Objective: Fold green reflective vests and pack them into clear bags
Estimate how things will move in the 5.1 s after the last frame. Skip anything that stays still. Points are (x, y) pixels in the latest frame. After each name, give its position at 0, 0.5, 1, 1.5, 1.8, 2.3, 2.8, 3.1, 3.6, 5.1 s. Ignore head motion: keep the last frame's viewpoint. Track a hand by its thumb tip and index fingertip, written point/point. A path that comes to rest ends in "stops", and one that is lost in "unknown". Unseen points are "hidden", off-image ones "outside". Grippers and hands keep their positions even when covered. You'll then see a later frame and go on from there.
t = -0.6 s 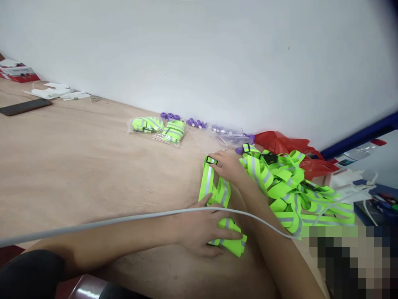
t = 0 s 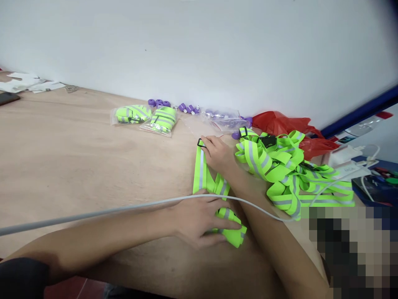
left hand: (226, 241)/(241, 229) (226, 241)/(242, 231) (227, 243)/(239, 224) (229, 241)/(237, 212) (227, 240)/(229, 204) (211, 233)/(219, 213) (213, 234)/(218, 214) (212, 219)/(223, 212) (214, 210)/(225, 207) (217, 202)/(216, 200)
right hand: (204, 146)/(199, 137) (204, 152)/(199, 148) (233, 188)/(231, 176) (235, 212)/(230, 188) (223, 233)/(228, 202) (222, 231)/(217, 198) (231, 204)/(222, 189) (224, 206)/(218, 192) (215, 231)/(205, 206) (226, 187)/(221, 199)

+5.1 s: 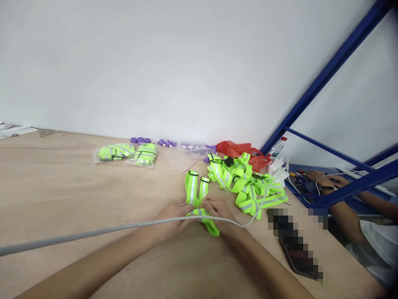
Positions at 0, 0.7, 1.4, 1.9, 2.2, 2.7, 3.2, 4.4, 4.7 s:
left hand: (197, 216)/(198, 216) (194, 195)/(190, 197) (195, 201)/(190, 203) (192, 214)/(193, 200) (194, 205)/(197, 199) (196, 206)/(192, 206) (197, 195)/(193, 200) (193, 188)/(192, 188) (190, 188)/(186, 188)
right hand: (202, 200)/(201, 214) (206, 189)/(206, 197) (200, 194)/(200, 197) (199, 214)/(200, 187) (201, 204)/(202, 192) (203, 196)/(203, 194) (205, 191)/(208, 199) (205, 188)/(205, 183) (203, 189)/(204, 184)

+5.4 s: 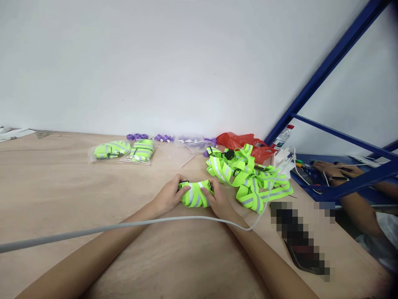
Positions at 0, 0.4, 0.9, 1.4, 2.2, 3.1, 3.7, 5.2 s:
green reflective strap vest: (196, 194) (198, 196) (199, 196) (199, 198) (200, 199) (197, 206) (193, 210) (193, 201)
left hand: (189, 185)/(186, 184) (190, 189)/(188, 185) (190, 189)/(187, 185) (190, 189)/(187, 185) (192, 192)/(190, 189) (195, 195)/(190, 191) (192, 190)/(191, 194) (190, 197)/(191, 187)
right hand: (202, 187)/(205, 185) (202, 190)/(206, 183) (212, 184)/(206, 183) (213, 189)/(209, 182) (210, 187)/(205, 183) (199, 204)/(193, 194) (195, 207)/(186, 202) (189, 206)/(192, 185)

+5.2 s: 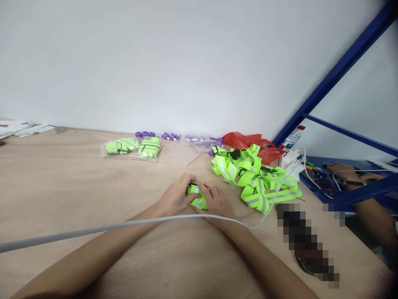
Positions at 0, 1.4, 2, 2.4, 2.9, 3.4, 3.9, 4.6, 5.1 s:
green reflective strap vest: (198, 198) (209, 202) (206, 203) (203, 200) (223, 184) (222, 188) stops
left hand: (195, 193)/(196, 184) (200, 197)/(202, 193) (202, 200)/(207, 192) (200, 198)/(198, 189) (213, 212)/(210, 178) (218, 205)/(224, 174) (217, 206)/(227, 172) (217, 203)/(226, 178) (217, 200)/(227, 178)
right hand: (194, 202)/(197, 183) (213, 192)/(214, 198) (204, 197)/(203, 191) (201, 204)/(196, 186) (227, 175)/(226, 169) (222, 179)/(222, 172) (220, 181)/(224, 173) (219, 185)/(222, 175) (219, 185)/(223, 173)

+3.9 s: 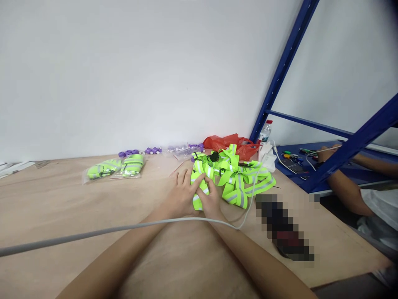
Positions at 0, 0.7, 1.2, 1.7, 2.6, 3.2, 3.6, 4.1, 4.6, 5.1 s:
green reflective strap vest: (200, 190) (198, 190) (198, 190) (196, 191) (193, 192) (192, 194) (190, 199) (182, 209) (186, 202) (186, 204)
clear plastic zip bag: (168, 165) (168, 165) (168, 165) (168, 165) (170, 161) (150, 182) (150, 181) (163, 178) (152, 191) (155, 184)
left hand: (199, 210)/(203, 175) (199, 207)/(203, 180) (198, 204)/(204, 181) (199, 191)/(196, 162) (171, 145)/(172, 147) (149, 195)/(146, 190) (149, 196)/(149, 193) (165, 194)/(166, 196) (171, 185)/(170, 187) (175, 195)/(174, 198)
right hand: (196, 185)/(201, 177) (194, 189)/(198, 179) (194, 189)/(199, 177) (195, 185)/(197, 176) (194, 186)/(194, 177) (191, 188)/(194, 179) (188, 192)/(189, 183) (180, 207)/(181, 191) (183, 197)/(185, 185) (183, 195)/(184, 184)

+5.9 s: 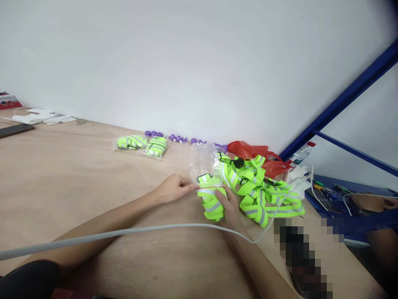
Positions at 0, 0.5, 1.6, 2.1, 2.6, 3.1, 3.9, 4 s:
green reflective strap vest: (211, 197) (205, 200) (197, 188) (196, 187) (192, 183) (191, 179) (188, 179) (188, 180)
clear plastic zip bag: (206, 167) (196, 173) (191, 173) (191, 173) (188, 177) (190, 179) stops
left hand: (199, 185)/(183, 194) (209, 191)/(205, 180) (202, 189)/(200, 183) (203, 191)/(202, 183) (201, 189)/(200, 183) (203, 193)/(202, 187) unknown
right hand: (214, 188)/(214, 185) (209, 191)/(208, 185) (202, 194)/(204, 182) (204, 193)/(206, 184) (205, 194)/(205, 185) (200, 195)/(204, 193) (198, 200)/(197, 189) (199, 200)/(197, 189)

